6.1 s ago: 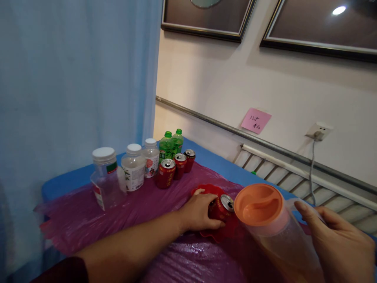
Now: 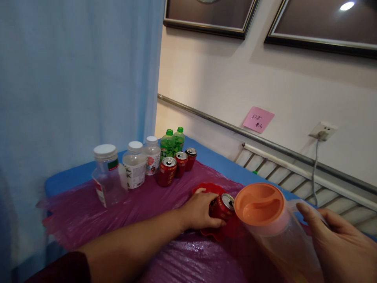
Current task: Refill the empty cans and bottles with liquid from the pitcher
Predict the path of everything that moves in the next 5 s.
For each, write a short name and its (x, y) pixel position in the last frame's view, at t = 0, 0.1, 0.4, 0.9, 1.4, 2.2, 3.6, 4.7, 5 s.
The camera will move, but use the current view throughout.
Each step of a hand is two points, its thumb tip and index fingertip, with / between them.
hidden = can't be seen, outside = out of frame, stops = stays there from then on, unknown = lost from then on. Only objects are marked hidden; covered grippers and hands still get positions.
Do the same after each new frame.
clear pitcher with orange lid: (281, 234) (281, 234) (281, 234) (280, 234) (274, 222) (265, 203) hidden (271, 222) (271, 221)
red drink can: (223, 207) (223, 207) (222, 207) (222, 207) (221, 207) (218, 200) stops
left hand: (225, 229)/(226, 204) (225, 229)/(226, 204) (225, 228)/(226, 204) (225, 228)/(226, 204) (224, 227)/(224, 204) (218, 214)/(220, 191) (219, 217)/(223, 195) stops

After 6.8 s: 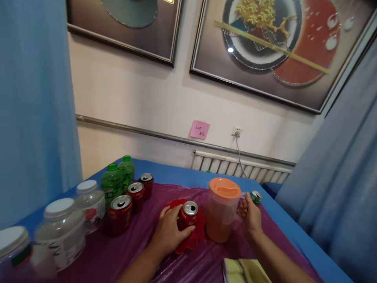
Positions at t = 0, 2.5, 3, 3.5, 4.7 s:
red drink can: (188, 216) (264, 211) stops
left hand: (190, 227)/(188, 207) (186, 214)/(186, 202) (190, 216)/(194, 207) (185, 194)/(187, 186) (141, 215)/(127, 198)
right hand: (247, 194)/(246, 209) (274, 206)/(278, 206) unknown

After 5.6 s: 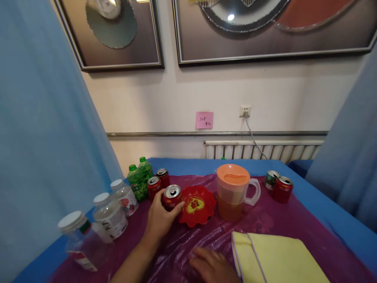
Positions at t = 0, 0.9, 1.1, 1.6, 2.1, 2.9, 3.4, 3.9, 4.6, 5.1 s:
clear pitcher with orange lid: (232, 193) (232, 193) (232, 193) (230, 191) (229, 188) (224, 189) stops
red drink can: (172, 200) (185, 190) (184, 190) (186, 192) (185, 196) (184, 199) stops
left hand: (181, 201)/(167, 191) (195, 192)/(187, 182) (191, 191)/(187, 182) (193, 198)/(188, 185) (195, 202)/(191, 188) (197, 207)/(193, 190) stops

